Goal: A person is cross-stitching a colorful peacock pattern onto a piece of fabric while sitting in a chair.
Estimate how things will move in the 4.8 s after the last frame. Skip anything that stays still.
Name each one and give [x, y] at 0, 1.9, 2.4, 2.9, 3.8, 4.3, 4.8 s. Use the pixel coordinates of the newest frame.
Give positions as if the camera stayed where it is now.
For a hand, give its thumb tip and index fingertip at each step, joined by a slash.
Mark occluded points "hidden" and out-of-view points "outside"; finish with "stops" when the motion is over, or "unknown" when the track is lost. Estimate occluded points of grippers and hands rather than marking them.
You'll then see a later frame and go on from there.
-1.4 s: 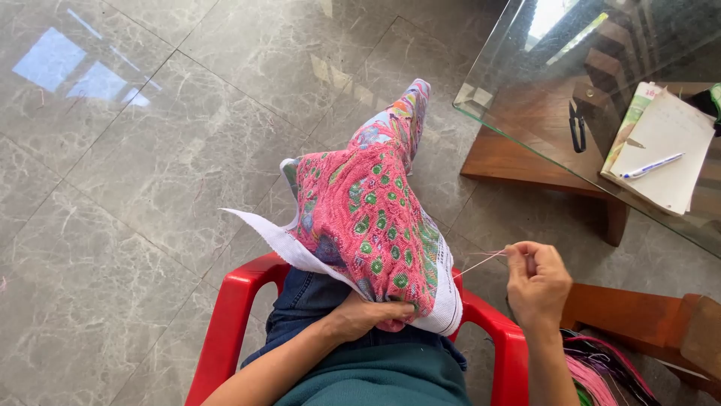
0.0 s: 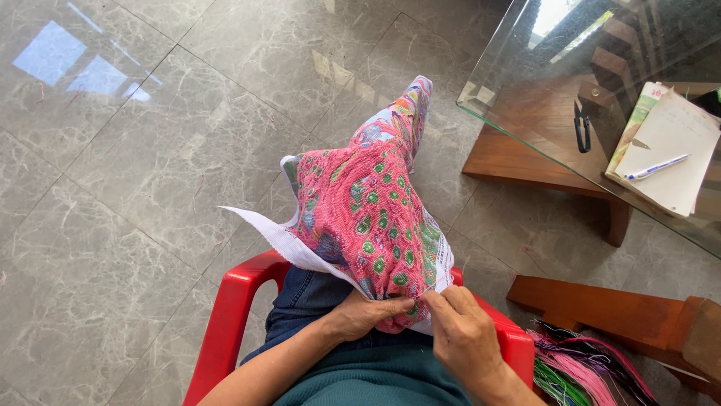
needle with pink thread: [420, 298] hidden hidden hidden [462, 292] [439, 296] [437, 297]
left hand: [415, 301]/[420, 277] [414, 293]/[409, 274] [423, 306]/[409, 307] [434, 290]/[440, 274] [433, 301]/[428, 298] [434, 300]/[430, 296] [432, 302]/[430, 289]

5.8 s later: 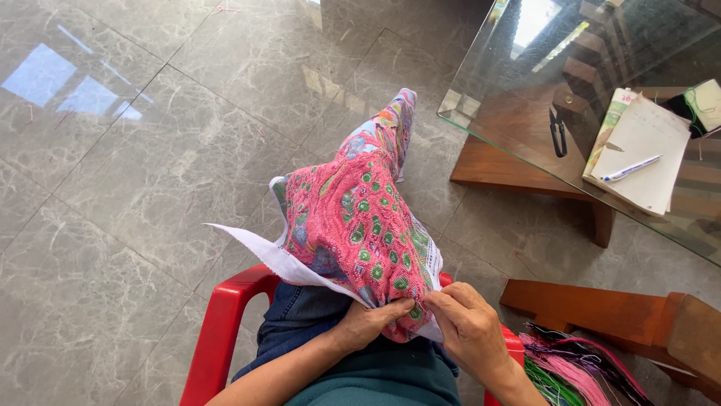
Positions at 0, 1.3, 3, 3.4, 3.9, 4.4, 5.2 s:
pink peacock cross-stitch fabric: [358, 219] [357, 219] [359, 220] [355, 222] [352, 221] [354, 223] [344, 208]
needle with pink thread: [422, 298] [417, 300] hidden [417, 312] [423, 314] [430, 318] hidden
left hand: [413, 300]/[414, 282] [415, 304]/[418, 285] [424, 311]/[412, 315] [408, 312]/[402, 301] [401, 309]/[407, 283] [400, 301]/[412, 295] [313, 275]/[316, 246]

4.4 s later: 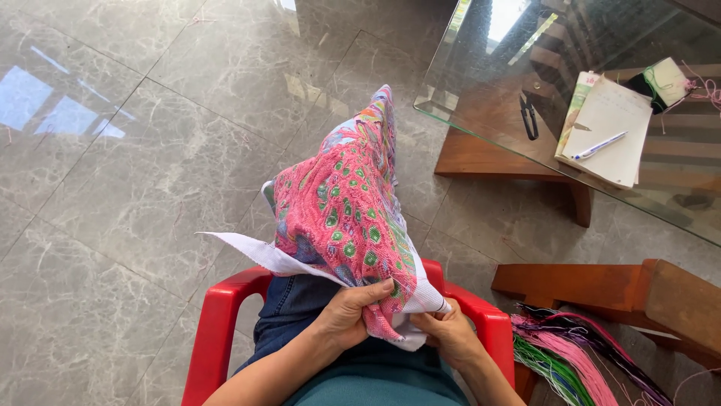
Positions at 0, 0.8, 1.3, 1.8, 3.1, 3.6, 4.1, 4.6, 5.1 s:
pink peacock cross-stitch fabric: [344, 214] [333, 200] [330, 201] [330, 205] stops
needle with pink thread: [424, 300] hidden hidden [473, 298] [403, 232] [405, 232] [409, 234] [410, 232] [383, 276]
left hand: [392, 284]/[404, 278] [307, 267]/[308, 240] [314, 272]/[313, 245] [345, 283]/[347, 246] [346, 285]/[345, 255] [359, 289]/[352, 270] [359, 289]/[345, 254] [361, 294]/[351, 259] [353, 284]/[347, 259]

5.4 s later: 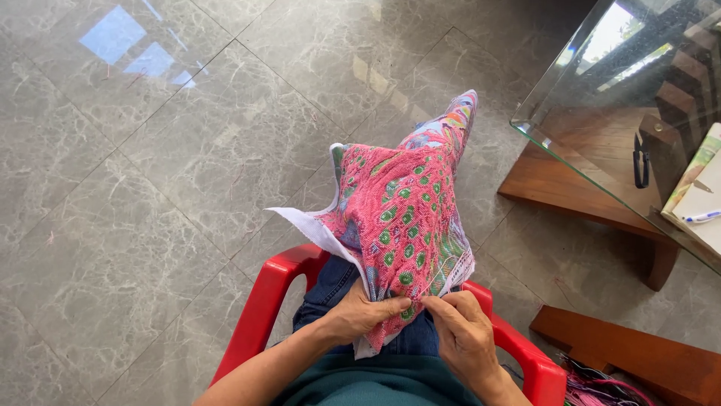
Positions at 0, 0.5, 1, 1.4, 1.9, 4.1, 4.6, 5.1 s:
pink peacock cross-stitch fabric: [400, 215] [399, 215] [400, 215] [399, 215] [398, 215] [419, 226] stops
needle with pink thread: [419, 299] [419, 298] [417, 299] [417, 298] [413, 298] hidden [477, 313] [474, 306]
left hand: [411, 299]/[406, 261] [411, 297]/[407, 261] [410, 298]/[409, 267] [411, 299]/[414, 270] [410, 298]/[417, 278] [458, 306]/[451, 292] [459, 305]/[461, 283] [463, 309]/[466, 282]
right hand: [431, 308]/[425, 295] [429, 305]/[422, 294] [427, 302]/[423, 297] [425, 301]/[419, 295] [423, 296]/[416, 298] unknown

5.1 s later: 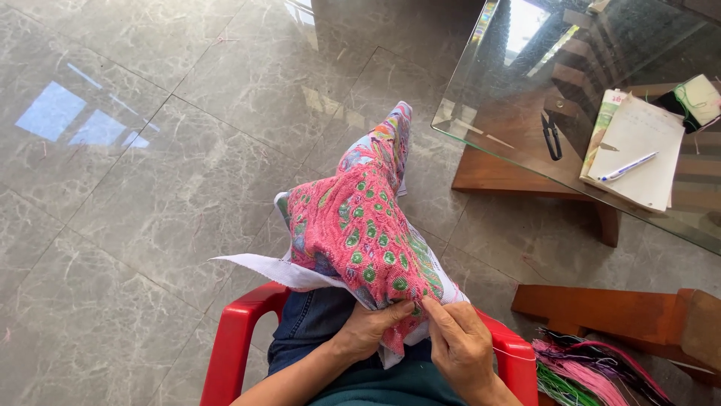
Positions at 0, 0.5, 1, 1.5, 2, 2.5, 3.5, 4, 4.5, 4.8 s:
pink peacock cross-stitch fabric: [359, 231] [361, 231] [362, 232] [355, 235] [353, 235] [352, 235] [350, 234] [349, 227] [350, 237] [342, 234]
needle with pink thread: [421, 298] [422, 298] [419, 298] [415, 295] [412, 295] [408, 298] hidden hidden hidden [393, 308]
left hand: [413, 304]/[414, 277] [416, 303]/[413, 279] [423, 307]/[413, 289] [405, 300]/[401, 276] [404, 299]/[402, 272] [404, 302]/[403, 282] [406, 309]/[380, 338] [376, 297]/[373, 279] [383, 301]/[378, 270] [377, 306]/[375, 280]
right hand: [432, 312]/[427, 297] [432, 310]/[427, 296] [439, 307]/[424, 298] [425, 300]/[419, 298] [422, 297]/[412, 298] [417, 300]/[411, 298] unknown

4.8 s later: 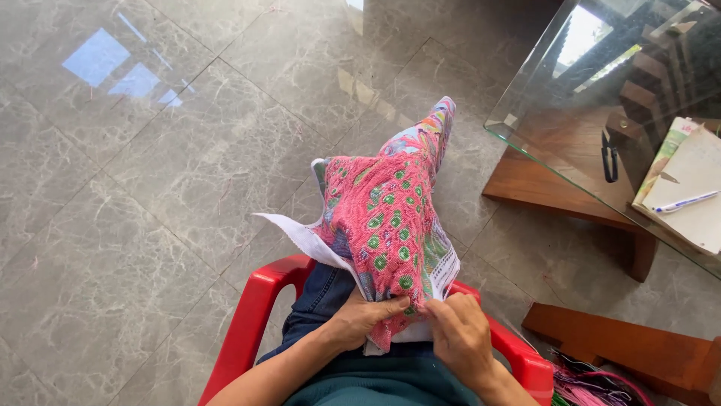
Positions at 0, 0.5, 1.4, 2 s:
right hand: [424, 311]/[427, 303] [450, 308]/[444, 302] [436, 308]/[426, 295] [427, 297]/[422, 305]

